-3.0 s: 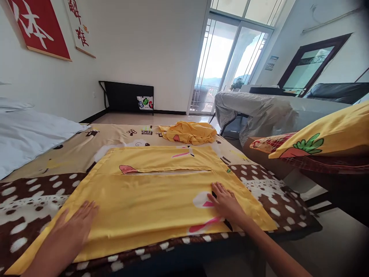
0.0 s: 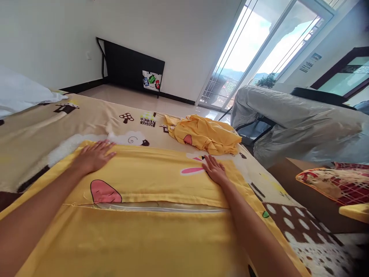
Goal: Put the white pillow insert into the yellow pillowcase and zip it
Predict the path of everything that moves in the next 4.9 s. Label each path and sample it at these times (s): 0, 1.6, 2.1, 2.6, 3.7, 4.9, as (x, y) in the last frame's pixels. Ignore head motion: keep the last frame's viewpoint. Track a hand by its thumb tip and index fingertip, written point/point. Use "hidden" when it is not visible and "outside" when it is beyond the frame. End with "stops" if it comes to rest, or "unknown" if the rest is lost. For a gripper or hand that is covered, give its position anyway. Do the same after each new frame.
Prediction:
yellow pillowcase: (156, 219) (158, 231) (155, 235) (161, 254) (165, 222) (171, 221)
left hand: (113, 152)/(113, 142) (119, 242)/(132, 212) unknown
right hand: (203, 164)/(205, 156) (193, 243)/(189, 211) outside/(270, 266) outside (166, 235)/(165, 237) (157, 267)/(163, 263)

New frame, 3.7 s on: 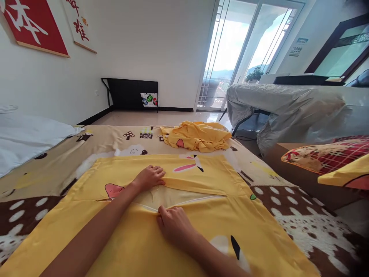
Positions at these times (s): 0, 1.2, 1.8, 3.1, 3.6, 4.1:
yellow pillowcase: (164, 212) (169, 210) (169, 207) hidden hidden (155, 200)
white pillow insert: (29, 140) (29, 140) (29, 140) outside outside (10, 177)
left hand: (163, 182)/(163, 174) (156, 175)/(166, 166) (160, 168)/(159, 160) outside (50, 193)/(59, 173) outside
right hand: (161, 216)/(162, 219) (153, 235)/(160, 235) (152, 225)/(159, 222) unknown

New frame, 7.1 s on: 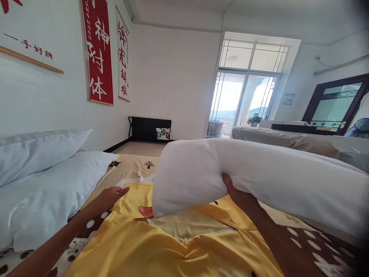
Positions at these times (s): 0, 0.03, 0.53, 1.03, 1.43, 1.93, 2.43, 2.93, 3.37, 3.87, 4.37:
white pillow insert: (254, 177) (254, 178) (220, 185) (206, 196) (211, 199) (222, 194) (222, 195) (223, 197) (223, 196) (221, 197) (210, 199)
left hand: (127, 189)/(121, 198) (133, 185)/(130, 192) (168, 175)/(168, 174) (166, 185)/(165, 179) (172, 194)/(166, 184) (178, 209)/(182, 202) (179, 212)/(184, 203) (180, 211)/(183, 203) (181, 214)/(185, 199) (175, 215)/(183, 199) (168, 213)/(177, 198)
right hand: (223, 174)/(226, 166) (222, 174)/(225, 166) (215, 193)/(216, 186) unknown

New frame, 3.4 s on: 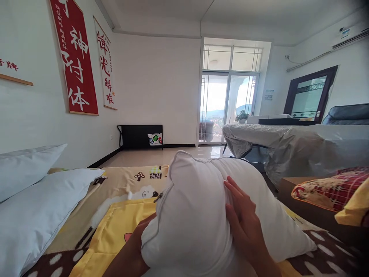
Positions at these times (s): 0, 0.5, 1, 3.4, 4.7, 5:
white pillow insert: (219, 214) (216, 216) (199, 223) (228, 234) (219, 212) (219, 210)
left hand: (166, 254)/(172, 227) (159, 254)/(170, 227) (150, 252)/(162, 226) (145, 222)/(143, 218) (158, 223)/(160, 217) (158, 229)/(160, 221)
right hand: (227, 204)/(225, 183) (223, 206)/(220, 186) (185, 153)/(182, 162) (152, 254)/(144, 231) (168, 214)/(167, 196) (165, 199)/(167, 182)

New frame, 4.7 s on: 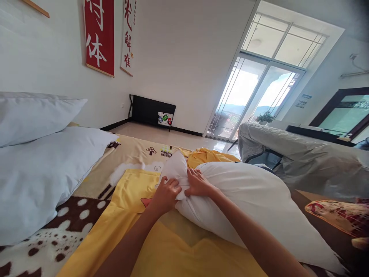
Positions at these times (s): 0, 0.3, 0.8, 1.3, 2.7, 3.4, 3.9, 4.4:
white pillow insert: (245, 206) (245, 205) (237, 202) (242, 207) (247, 210) (232, 201) (228, 197) (237, 203)
left hand: (176, 199)/(179, 194) (176, 203)/(178, 197) (175, 201)/(178, 198) (173, 203)/(177, 201) (176, 200)/(174, 197) (169, 200)/(171, 204) (171, 202)/(174, 206) (186, 207)/(189, 197)
right hand: (186, 193)/(186, 176) (184, 179)/(187, 164) (188, 176)/(184, 174) (184, 175)/(187, 167) (172, 210)/(176, 190) (196, 210)/(190, 179) (191, 202)/(188, 191) (196, 197)/(197, 193)

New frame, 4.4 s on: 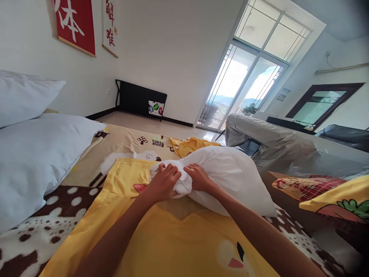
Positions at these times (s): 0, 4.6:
yellow pillowcase: (167, 229) (173, 220)
left hand: (176, 187)/(178, 179) (175, 222)/(180, 207)

